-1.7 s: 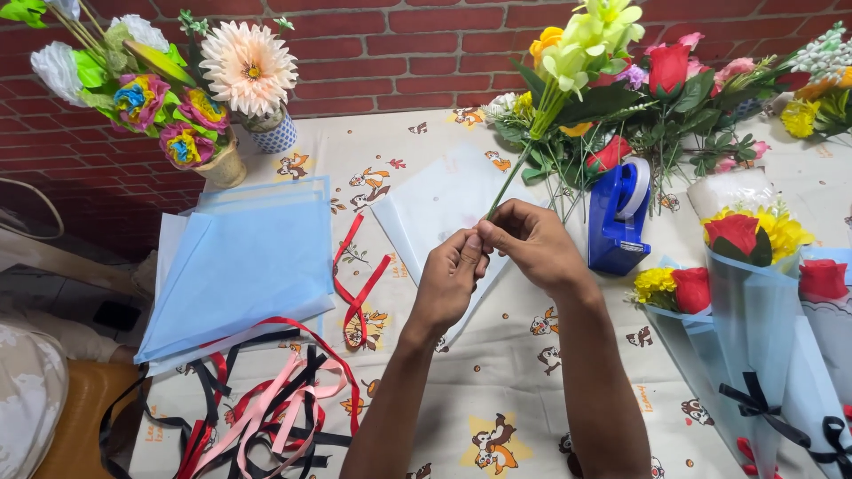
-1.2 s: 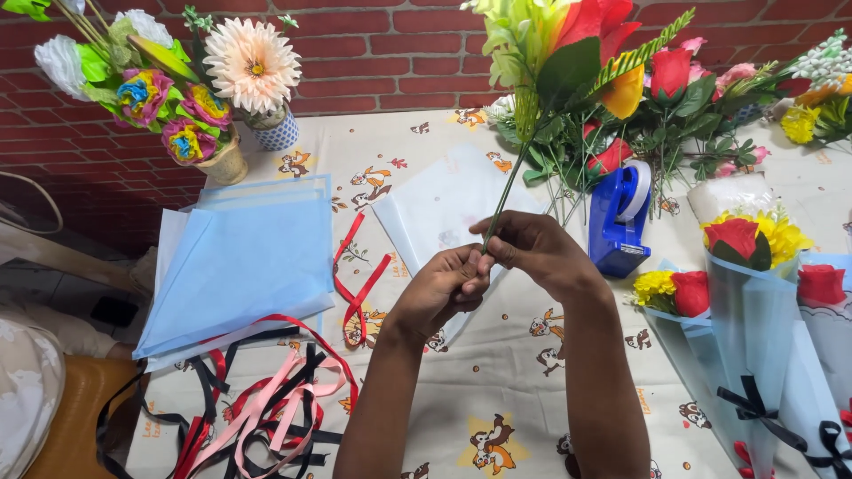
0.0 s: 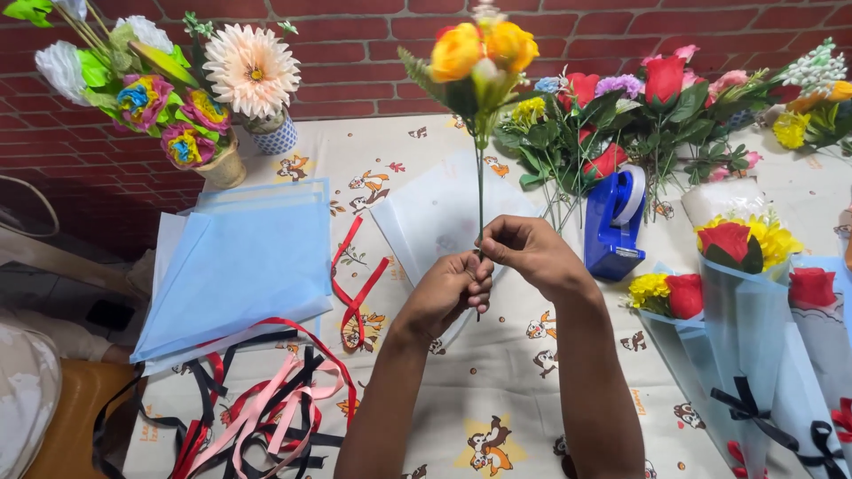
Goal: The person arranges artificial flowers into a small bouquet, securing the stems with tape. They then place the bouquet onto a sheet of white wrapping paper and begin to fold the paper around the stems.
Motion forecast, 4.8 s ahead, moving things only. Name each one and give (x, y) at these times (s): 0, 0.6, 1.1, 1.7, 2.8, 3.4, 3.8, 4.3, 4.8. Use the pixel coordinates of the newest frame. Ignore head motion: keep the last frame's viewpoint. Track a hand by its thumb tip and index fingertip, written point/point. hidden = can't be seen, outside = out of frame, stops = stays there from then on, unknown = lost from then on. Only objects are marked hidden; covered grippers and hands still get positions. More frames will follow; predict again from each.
small artificial flower bouquet: (479, 104) (481, 119) (476, 108) (447, 116) (361, 190) (494, 163) (466, 172) (461, 187) (459, 190)
white wrapping paper sheet: (446, 224) (446, 224) (446, 224) (446, 224) (446, 224) (463, 243) (461, 255) (469, 259) (469, 259)
left hand: (483, 251)/(483, 278) (480, 246)/(490, 257) (473, 256)/(478, 274) (440, 219)/(445, 208) (390, 221)/(407, 234) (474, 282)/(469, 253) (470, 307)/(446, 262) (436, 255)/(416, 243) (411, 234)/(383, 228)
right hand: (472, 244)/(472, 251) (474, 233)/(475, 239) (463, 243)/(461, 251) (463, 249)/(471, 252) (427, 299)/(426, 307) (490, 276)/(480, 286) (477, 262)/(467, 265) (470, 282)/(473, 276) (464, 289)/(466, 284)

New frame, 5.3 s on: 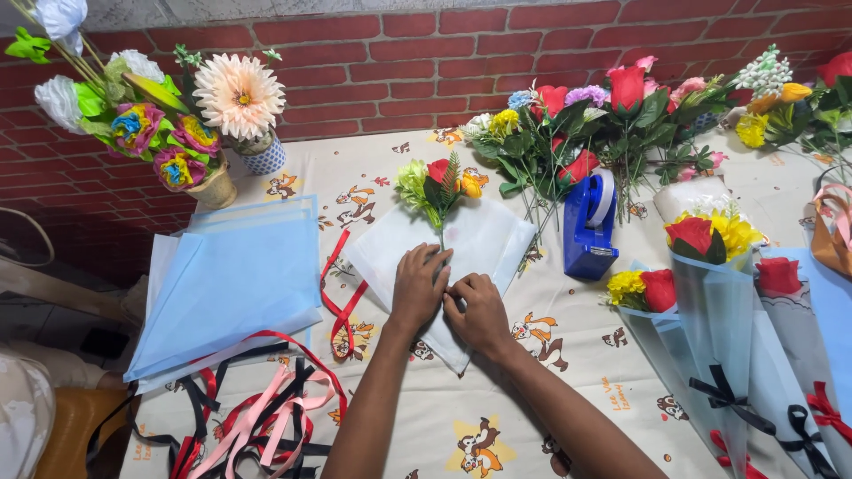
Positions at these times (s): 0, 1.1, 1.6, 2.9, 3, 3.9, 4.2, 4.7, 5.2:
left hand: (447, 267)/(450, 251) (451, 271)/(450, 256) (454, 272)/(452, 255) (465, 306)/(458, 255) (466, 311)/(459, 255) stops
right hand: (446, 294)/(450, 298) (460, 300)/(458, 297) (450, 306)/(450, 304) (464, 325)/(460, 318) (465, 324)/(463, 319) (574, 257)/(583, 243) (611, 232)/(620, 223) (597, 234)/(598, 239) (597, 270)/(599, 273)

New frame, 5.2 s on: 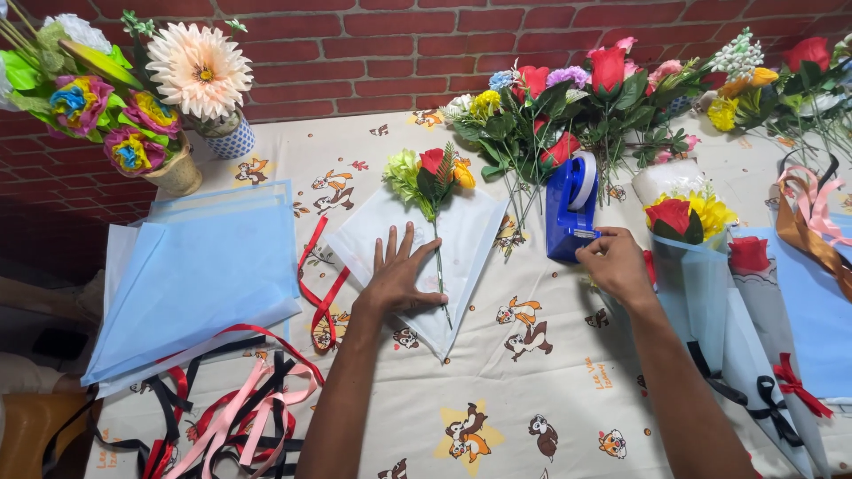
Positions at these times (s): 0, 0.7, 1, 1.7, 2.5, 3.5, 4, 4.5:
left hand: (451, 301)/(440, 240) (451, 300)/(439, 239) (452, 298)/(440, 237) (451, 298)/(438, 238) (435, 262)/(436, 238) (422, 255)/(403, 226) (383, 237)/(395, 227) (421, 278)/(415, 251)
right hand: (581, 252)/(583, 255) (441, 274)/(437, 266) (438, 268)/(445, 249) (435, 269)/(457, 248) (446, 269)/(459, 257) (454, 271)/(463, 258) (489, 231)/(476, 244) (539, 236)/(524, 234)

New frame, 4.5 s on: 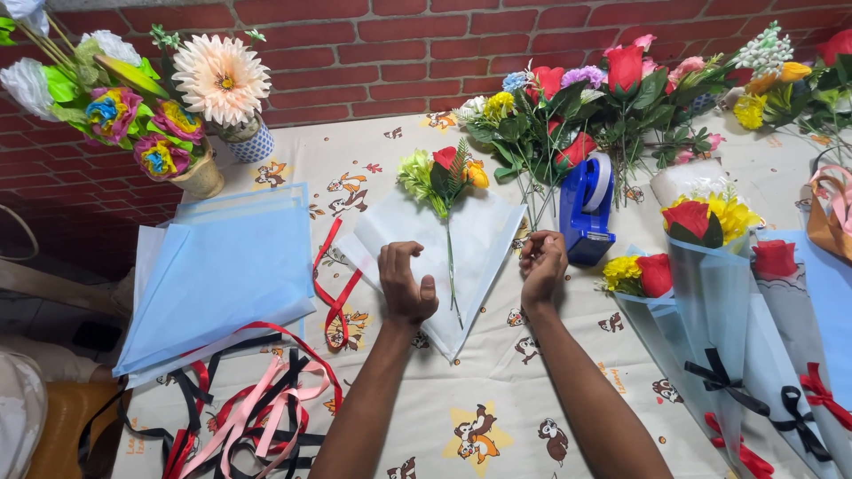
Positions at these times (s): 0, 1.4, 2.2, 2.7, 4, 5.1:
white wrapping paper sheet: (442, 255) (438, 254) (434, 256) (440, 256) (424, 248) (434, 245)
left hand: (428, 280)/(424, 253) (467, 328)/(459, 317) (451, 352)/(456, 326) (449, 353)/(458, 317) (445, 359)/(466, 273) (448, 362)/(467, 271)
right hand: (549, 239)/(534, 237) (486, 248)/(487, 235) (485, 247)/(488, 235) (485, 246)/(488, 235) (499, 231)/(497, 252) (595, 227)/(595, 227)

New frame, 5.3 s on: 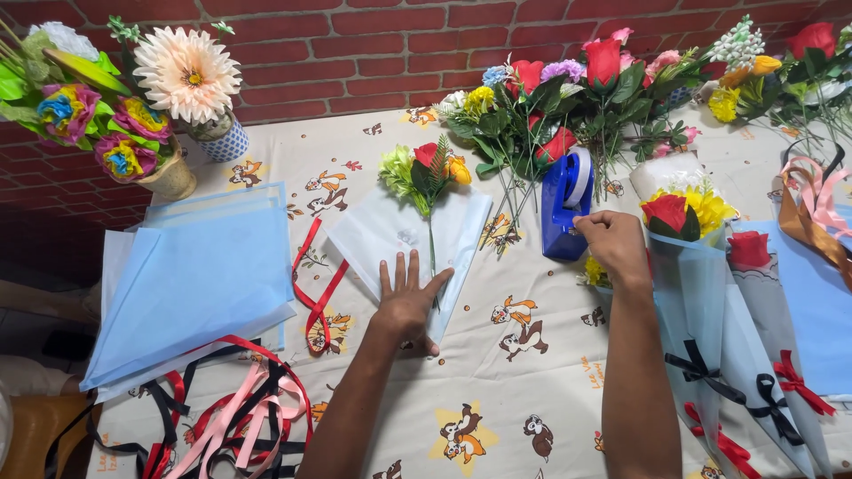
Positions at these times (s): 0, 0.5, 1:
right hand: (580, 223)/(577, 223) (582, 241)/(578, 245) (579, 244)/(588, 256)

